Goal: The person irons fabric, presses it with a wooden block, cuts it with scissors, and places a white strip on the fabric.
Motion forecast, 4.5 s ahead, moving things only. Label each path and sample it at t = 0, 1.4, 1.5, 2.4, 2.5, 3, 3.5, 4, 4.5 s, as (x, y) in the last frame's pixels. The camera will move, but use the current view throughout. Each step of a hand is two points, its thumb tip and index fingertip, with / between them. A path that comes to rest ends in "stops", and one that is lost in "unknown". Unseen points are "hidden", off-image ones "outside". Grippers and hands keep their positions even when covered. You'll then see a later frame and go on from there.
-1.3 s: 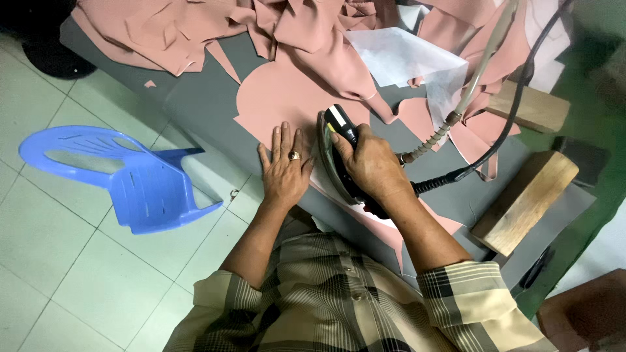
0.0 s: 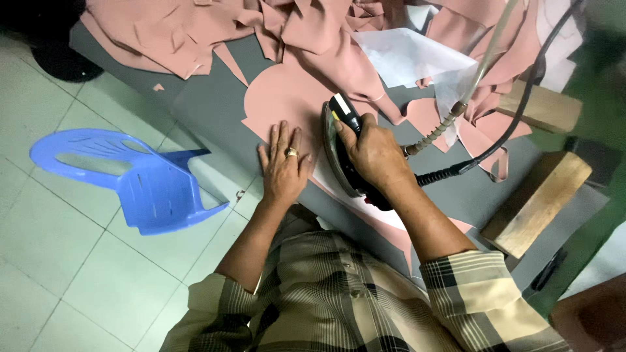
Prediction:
black steam iron: (347, 152) (344, 173) (352, 184) (331, 136) (332, 134) (337, 129) (359, 143) (427, 221) (429, 223)
wooden pressing block: (538, 203) (538, 203) (538, 203) (538, 203) (538, 203) (538, 203) (538, 203) (538, 203) (521, 202)
left hand: (310, 158)/(299, 129) (263, 141)/(254, 117) (273, 139)/(266, 113) (315, 122)/(329, 93) (314, 118)/(328, 93) (316, 118)/(330, 93) (318, 117)/(327, 93) (498, 168)/(540, 181) (491, 211)/(538, 218)
right hand: (342, 123)/(360, 130) (303, 175)/(320, 178) (314, 189)/(329, 190) (331, 130)/(343, 154) (331, 125)/(346, 151) (337, 120)/(349, 143) (339, 126)/(348, 146) (401, 209)/(420, 228) (415, 229)/(419, 223)

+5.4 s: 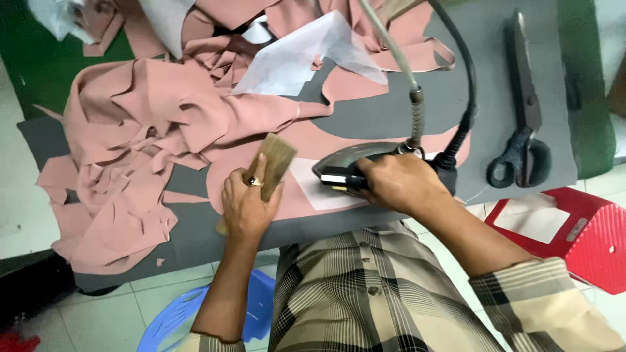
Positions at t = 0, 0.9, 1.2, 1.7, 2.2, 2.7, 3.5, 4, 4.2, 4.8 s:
black steam iron: (370, 168) (332, 183) (323, 200) (321, 202) (322, 200) (339, 192) (356, 172) (401, 162) (415, 159) (447, 148)
wooden pressing block: (258, 182) (238, 186) (238, 186) (239, 181) (244, 179) (242, 182) (266, 187) (301, 182) (318, 179) (352, 174)
left hand: (282, 185)/(263, 156) (262, 180)/(235, 157) (262, 180)/(234, 156) (261, 179)/(234, 155) (266, 178)/(239, 153) (265, 180)/(239, 153) (291, 200)/(299, 174) (324, 199)/(339, 173) (341, 197)/(355, 173) (373, 191)/(391, 167)
right hand: (367, 195)/(369, 175) (333, 204)/(333, 194) (325, 221)/(322, 210) (318, 226)/(322, 217) (315, 219)/(318, 212) (330, 209)/(334, 204) (351, 183)/(366, 172) (404, 171)/(421, 163) (419, 165)/(437, 159) (451, 154)/(468, 143)

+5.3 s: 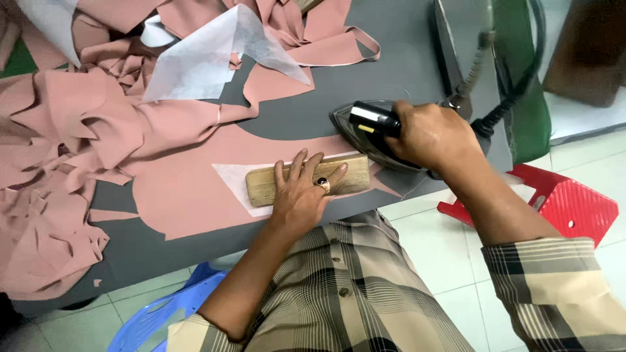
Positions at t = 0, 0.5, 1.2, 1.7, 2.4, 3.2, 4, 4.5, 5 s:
black steam iron: (386, 132) (385, 142) (307, 159) (280, 195) (257, 206) (285, 186) (211, 191) (201, 187) (217, 206)
wooden pressing block: (307, 180) (241, 191) (177, 193) (170, 196) (174, 197) (174, 204) (148, 212) (153, 211) (155, 209)
left hand: (328, 198)/(346, 168) (268, 199)/(265, 166) (209, 194)/(194, 163) (204, 195)/(187, 165) (207, 194)/(187, 164) (202, 193)/(168, 173) (174, 193)/(129, 185) (178, 194)/(132, 183) (179, 191)/(134, 182)
right hand: (391, 140)/(403, 123) (390, 169)/(386, 150) (309, 177)/(308, 162) (283, 211)/(282, 202) (254, 223)/(258, 214) (267, 211)/(292, 193) (186, 192)/(223, 177) (169, 186)/(209, 169) (179, 209)/(220, 194)

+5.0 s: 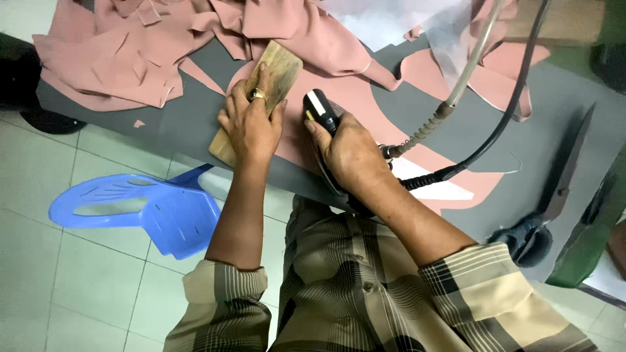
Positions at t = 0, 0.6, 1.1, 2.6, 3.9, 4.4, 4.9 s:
black steam iron: (333, 142) (336, 160) (405, 169) (511, 200) outside outside outside
wooden pressing block: (256, 103) (254, 101) (270, 123) (378, 173) (448, 189) (289, 128) (246, 86)
large blue-handled scissors: (556, 196) (556, 196) (556, 196) (556, 196) (556, 196) (569, 196) (571, 224)
left hand: (284, 103)/(262, 66) (283, 105)/(265, 66) (300, 142)/(309, 105) (403, 201)/(431, 186) (480, 214)/(503, 190) (332, 136)/(327, 102) (291, 103)/(288, 64)
right hand: (308, 120)/(335, 134) (304, 168)/(330, 168) (388, 165)/(408, 170) (512, 176)/(512, 187) outside (521, 245)/(550, 227) (540, 268)/(551, 272)

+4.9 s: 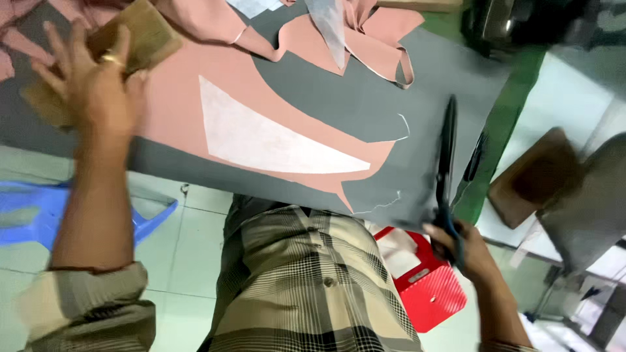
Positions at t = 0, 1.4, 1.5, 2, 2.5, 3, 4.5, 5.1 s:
large blue-handled scissors: (445, 186) (434, 186) (421, 181) (396, 179) (379, 177) (349, 166) (279, 142) (287, 146)
pink fabric piece with white strip: (259, 132) (267, 150) (266, 150) (267, 152) (259, 154) (245, 145) (218, 136) (233, 136)
left hand: (152, 79)/(136, 31) (361, 190)/(364, 183) (362, 189)/(363, 183) (326, 179)/(277, 162) (325, 179)/(275, 162) (268, 158)/(218, 132) (260, 163)/(214, 132) (248, 149)/(225, 124)
right hand: (427, 229)/(437, 230) (476, 212)/(464, 201) (465, 207)/(445, 189) (433, 204)/(426, 193) (413, 202)/(406, 194) (393, 198)/(381, 188) (323, 181)/(325, 176) (325, 191)/(333, 187)

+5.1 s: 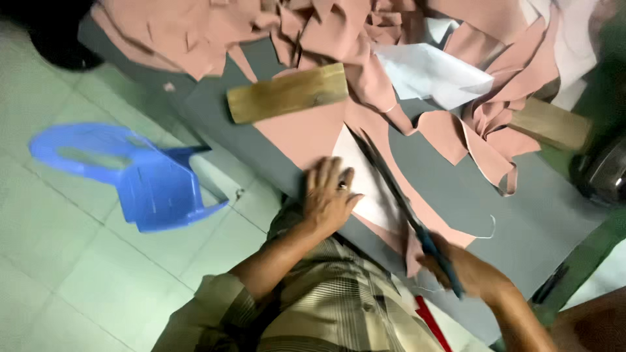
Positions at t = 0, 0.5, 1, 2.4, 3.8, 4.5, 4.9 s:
large blue-handled scissors: (406, 210) (305, 278) (302, 240) (307, 211) (443, 293) (444, 279) (437, 276)
pink fabric piece with white strip: (367, 186) (367, 175) (362, 177) (363, 184) (328, 147) (339, 175) (343, 185)
left hand: (361, 196)/(351, 170) (348, 140)/(354, 141) (318, 168)/(318, 171) (319, 138)/(315, 127) (286, 94)/(274, 90) (374, 231)/(376, 224) (384, 243)/(389, 234)
right hand: (416, 259)/(423, 259) (292, 334)/(293, 309) (273, 279)/(283, 260) (278, 247)/(288, 241) (442, 342)/(433, 329) (471, 335)/(457, 321) (460, 328)/(460, 321)

